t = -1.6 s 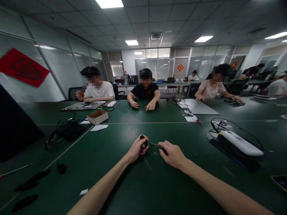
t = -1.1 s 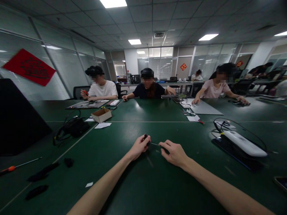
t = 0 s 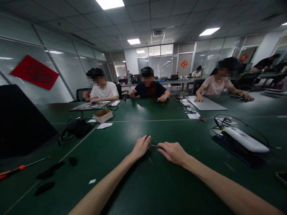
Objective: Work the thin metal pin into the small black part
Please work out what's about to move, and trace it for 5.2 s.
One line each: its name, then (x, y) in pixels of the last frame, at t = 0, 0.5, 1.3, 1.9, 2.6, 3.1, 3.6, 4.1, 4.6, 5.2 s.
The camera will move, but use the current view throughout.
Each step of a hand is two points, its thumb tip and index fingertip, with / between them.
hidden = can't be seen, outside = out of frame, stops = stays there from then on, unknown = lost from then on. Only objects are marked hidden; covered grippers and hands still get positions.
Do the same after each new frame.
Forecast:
black-handled thin metal pin tool: (159, 148) (159, 147) (159, 147) (166, 136) (159, 145) (159, 146) (159, 145) (166, 136) (159, 146) (159, 147)
right hand: (161, 151)/(159, 146) (162, 150)/(158, 146) (160, 150)/(159, 146) (165, 141)/(163, 138) (160, 149)/(159, 146) (161, 149)/(159, 146) (160, 148)/(159, 145) (166, 138)/(164, 137) (161, 148)/(159, 146) (161, 150)/(159, 147)

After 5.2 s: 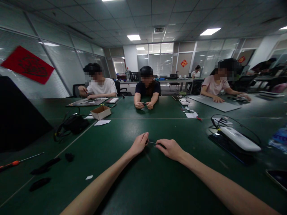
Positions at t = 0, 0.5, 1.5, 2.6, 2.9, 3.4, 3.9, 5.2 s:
black-handled thin metal pin tool: (157, 144) (156, 145) (157, 142) (157, 145) (157, 146) (157, 146) (158, 146) (161, 138)
right hand: (159, 147)/(157, 144) (157, 148)/(154, 145) (157, 142)/(156, 143) (157, 145)/(155, 147) (157, 145)/(155, 146) (157, 145)/(155, 147) (157, 145)/(155, 146) (161, 138)/(159, 140)

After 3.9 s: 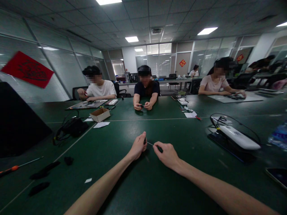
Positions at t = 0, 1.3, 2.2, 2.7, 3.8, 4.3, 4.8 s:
black-handled thin metal pin tool: (156, 147) (159, 139) (156, 146) (156, 146) (155, 146) stops
right hand: (155, 147)/(153, 147) (159, 139)/(157, 141) (156, 146)/(154, 146) (155, 146)/(153, 146) (155, 148)/(153, 145) (155, 150)/(150, 143) (155, 150)/(150, 143)

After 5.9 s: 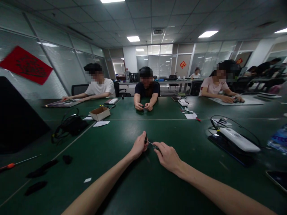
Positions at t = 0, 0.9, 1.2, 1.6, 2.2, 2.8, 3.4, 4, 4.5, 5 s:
black-handled thin metal pin tool: (155, 146) (156, 144) (156, 147) (156, 147) (156, 145) (162, 136) (157, 145) (158, 146) (157, 146) (162, 136)
left hand: (145, 133)/(148, 140) (144, 132)/(146, 140) (145, 132)/(147, 140) (145, 133)/(148, 141) (145, 133)/(147, 141) (149, 135)/(150, 143) (145, 133)/(148, 140) (146, 134)/(148, 141) (146, 134)/(148, 141) (151, 136)/(152, 143)
right hand: (157, 150)/(153, 143) (157, 146)/(154, 142) (156, 147)/(155, 147) (156, 147)/(155, 148) (156, 148)/(155, 146) (162, 138)/(160, 139) (157, 146)/(156, 146) (158, 147)/(156, 147) (157, 146)/(156, 145) (162, 137)/(160, 139)

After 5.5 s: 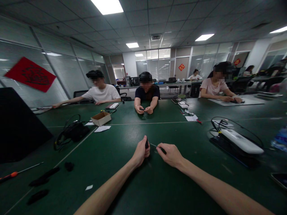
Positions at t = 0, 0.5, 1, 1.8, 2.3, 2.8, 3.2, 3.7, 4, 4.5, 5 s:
left hand: (146, 137)/(149, 145) (146, 138)/(149, 145) (148, 139)/(150, 146) (148, 138)/(149, 145) (149, 139)/(151, 147) (145, 138)/(148, 145) (146, 138)/(149, 146) (148, 139)/(150, 146) (151, 141)/(152, 148) (145, 138)/(149, 145) (146, 138)/(150, 145)
right hand: (159, 148)/(158, 149) (158, 150)/(158, 151) (158, 151)/(158, 153) (159, 150)/(159, 152) (159, 147)/(159, 149) (158, 149)/(158, 152) (158, 150)/(157, 152) (159, 150)/(159, 151) (162, 143)/(160, 145) (158, 150)/(158, 153) (159, 150)/(159, 152)

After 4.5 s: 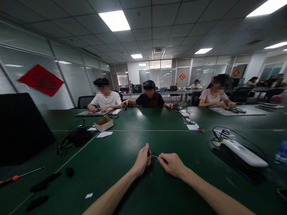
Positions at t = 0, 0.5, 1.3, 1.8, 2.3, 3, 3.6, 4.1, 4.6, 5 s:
small black plastic part: (148, 152) (149, 153) (150, 154) (151, 155) (151, 154) (151, 153) (150, 152) (151, 153) (156, 158) (151, 153)
black-handled thin metal pin tool: (160, 158) (161, 158) (160, 159) (161, 159) (161, 157) (164, 152) (161, 157) (161, 156) (168, 147) (163, 157)
left hand: (147, 145)/(151, 153) (149, 146)/(152, 153) (149, 147)/(152, 154) (151, 147)/(153, 155) (151, 146)/(152, 153) (150, 146)/(153, 153) (150, 145)/(152, 153) (151, 146)/(153, 154) (157, 151)/(158, 159) (151, 146)/(154, 154)
right hand: (160, 158)/(160, 161) (161, 158)/(161, 161) (161, 159)/(161, 161) (161, 160)/(162, 162) (161, 158)/(162, 159) (164, 151)/(163, 154) (162, 157)/(162, 160) (162, 157)/(163, 160) (169, 146)/(167, 150) (163, 158)/(163, 158)

